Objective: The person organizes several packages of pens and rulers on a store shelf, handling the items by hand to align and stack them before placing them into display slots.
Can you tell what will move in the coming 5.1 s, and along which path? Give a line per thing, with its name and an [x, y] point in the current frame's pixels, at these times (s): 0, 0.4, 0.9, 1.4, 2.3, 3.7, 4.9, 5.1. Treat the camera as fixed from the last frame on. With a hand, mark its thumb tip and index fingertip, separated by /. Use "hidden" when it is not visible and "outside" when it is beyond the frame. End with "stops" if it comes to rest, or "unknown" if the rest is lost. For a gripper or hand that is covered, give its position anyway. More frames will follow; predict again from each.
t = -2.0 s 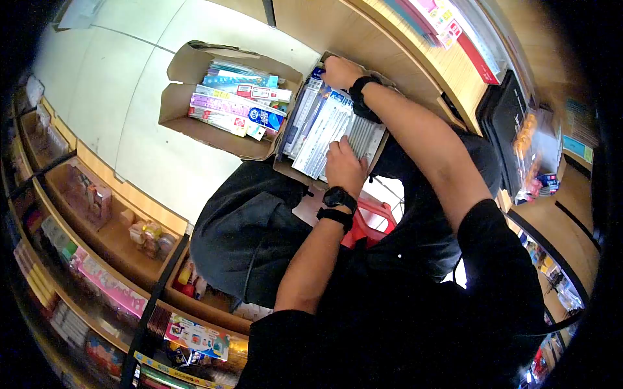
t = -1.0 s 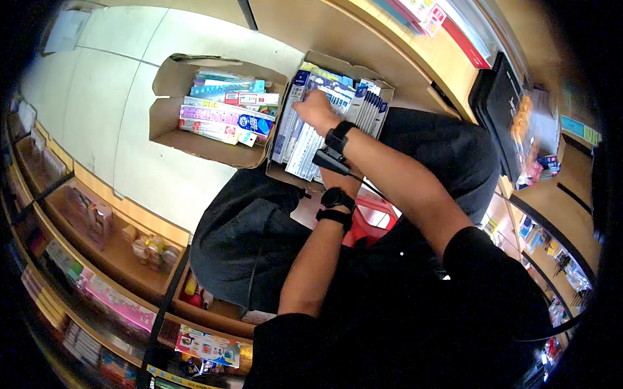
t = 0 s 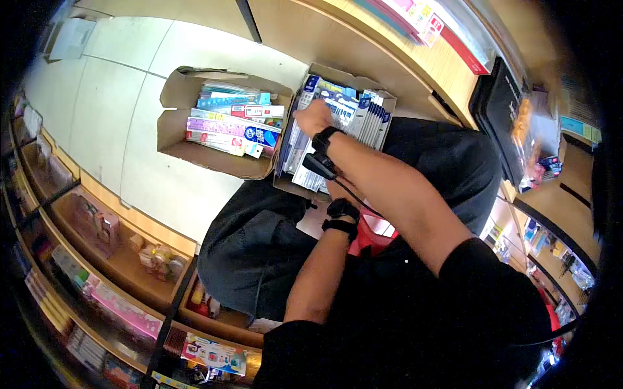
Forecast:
small bunch of blue-topped ruler packs: [301, 126] [341, 150] [388, 147] [365, 143] [447, 141] hidden hidden hidden
left hand: [362, 168]/[357, 161] [363, 163]/[342, 143] [337, 144]/[325, 132] [333, 144]/[333, 136] [441, 191]/[430, 139] unknown
right hand: [297, 112]/[308, 112] [340, 125]/[334, 117] [386, 124]/[379, 115] [373, 123]/[369, 115] [446, 138]/[430, 98] unknown

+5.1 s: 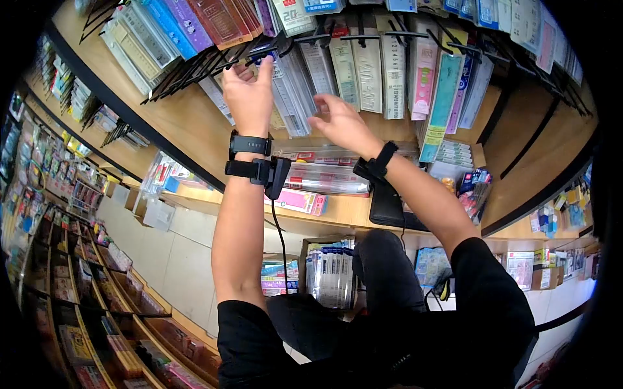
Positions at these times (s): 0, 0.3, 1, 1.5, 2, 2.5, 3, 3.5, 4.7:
left hand: [270, 57]/[239, 57] [268, 51]/[245, 53] [256, 39]/[255, 46] [259, 53]/[244, 53] [264, 218]/[262, 211] [275, 231]/[279, 228] [281, 229]/[290, 227] [277, 232]/[290, 229] [330, 282]/[310, 273]
right hand: [313, 113]/[318, 98] [282, 91]/[296, 50] [257, 68]/[270, 42] [260, 72]/[280, 41] [261, 88]/[285, 46] [245, 48]/[261, 37] [239, 52]/[259, 45] [241, 51]/[258, 45] [391, 237]/[391, 222]

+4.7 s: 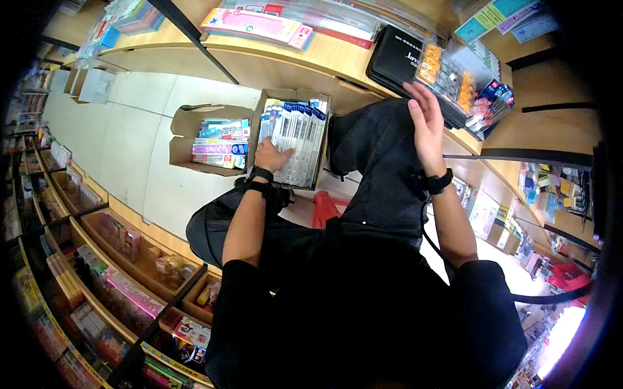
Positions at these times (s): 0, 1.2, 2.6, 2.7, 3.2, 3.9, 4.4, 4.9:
thick stack of blue-topped 20 cm ruler packs: [304, 146] [304, 146] [314, 131] [313, 130] [283, 133] [455, 111] [420, 117] [483, 124]
left hand: [293, 149]/[266, 135] [311, 155]/[288, 145] [317, 159]/[296, 142] [317, 160]/[296, 142] [292, 151]/[281, 133] [421, 168]/[401, 105] [403, 153]/[361, 98] [309, 117]/[298, 102]
right hand: [410, 99]/[411, 81] [406, 100]/[409, 82] [407, 101]/[409, 85] [406, 101]/[409, 85] [406, 103]/[409, 86] [422, 159]/[430, 111] [381, 159]/[401, 101] [481, 134]/[477, 112]

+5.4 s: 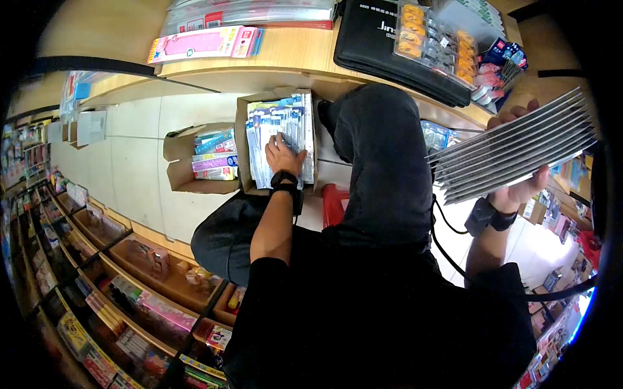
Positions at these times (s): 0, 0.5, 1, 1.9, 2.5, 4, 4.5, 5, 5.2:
thick stack of blue-topped 20 cm ruler packs: [511, 148] [505, 142] [501, 142] [494, 140] [440, 139] [388, 213] [386, 217] [384, 220] [392, 219]
few blue-topped 20 cm ruler packs: hidden [276, 133] [281, 135] [285, 133] [257, 187] [325, 213] [322, 226] [315, 229] [309, 247]
left hand: [303, 150]/[278, 130] [281, 151]/[266, 133] [300, 153]/[285, 137] [289, 153]/[281, 141] [242, 202]/[281, 145] [345, 225]/[345, 198] [328, 251]/[327, 209] [336, 240]/[317, 204] [333, 260]/[319, 215]
right hand: [540, 166]/[525, 103] [534, 155]/[516, 100] [532, 158]/[511, 100] [525, 152]/[510, 105] [451, 138]/[439, 113] [371, 219]/[357, 162] [374, 223]/[350, 175] [366, 249]/[351, 179] [378, 246]/[358, 181]

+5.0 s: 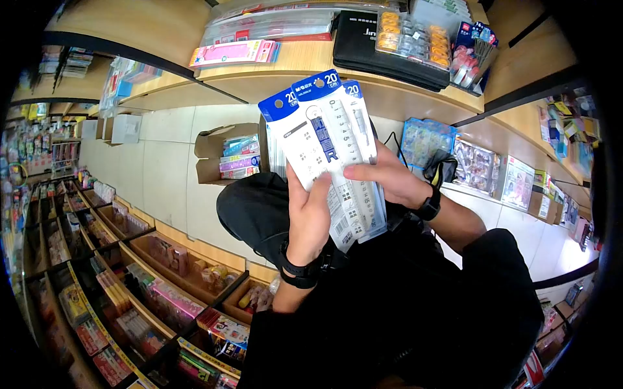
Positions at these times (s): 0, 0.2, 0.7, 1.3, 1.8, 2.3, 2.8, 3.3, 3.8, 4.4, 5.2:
thick stack of blue-topped 20 cm ruler packs: [363, 156] [370, 155] [334, 114] [333, 112] [322, 126] [301, 125] [308, 112] [307, 117] [283, 104] [283, 88] [321, 60]
few blue-topped 20 cm ruler packs: [307, 163] [301, 177] [359, 128] [305, 131] [284, 154] [265, 145] hidden hidden hidden hidden hidden
left hand: [324, 174]/[310, 148] [321, 191]/[309, 151] [376, 156]/[330, 126] [362, 160]/[301, 116] [364, 167]/[345, 121] [356, 152]/[325, 115] [352, 142]/[300, 105] [356, 145]/[323, 110] [343, 130]/[311, 99] [337, 120]/[300, 90] [359, 96]/[293, 87]
right hand: [346, 172]/[336, 129] [357, 172]/[342, 131] [365, 135]/[351, 119] [350, 139]/[352, 98] [337, 172]/[358, 108] [337, 176]/[340, 100] [318, 170]/[335, 85] [319, 172]/[344, 92] [347, 130]/[335, 81] [346, 89]/[322, 72] [322, 127]/[342, 53]

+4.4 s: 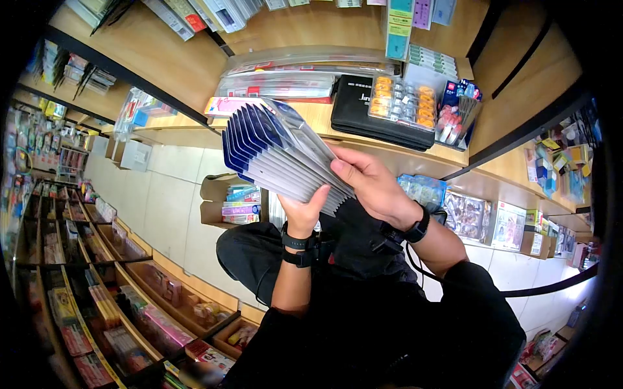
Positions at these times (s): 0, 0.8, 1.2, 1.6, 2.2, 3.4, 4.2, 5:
thick stack of blue-topped 20 cm ruler packs: [284, 156] [316, 132] [333, 138] [321, 149] [333, 150] [321, 131] [305, 168] [296, 198]
left hand: [326, 184]/[298, 157] [345, 164]/[293, 154] [344, 179]/[298, 148] [343, 181]/[308, 141] [347, 189]/[311, 154] [333, 189]/[301, 141] [340, 239]/[310, 180] [280, 225]/[270, 159]
right hand: [332, 162]/[315, 144] [313, 190]/[333, 127] [320, 187]/[332, 122] [321, 190]/[319, 123] [323, 202]/[321, 132] [310, 159]/[319, 125] [290, 200]/[310, 156] [292, 219]/[292, 179]

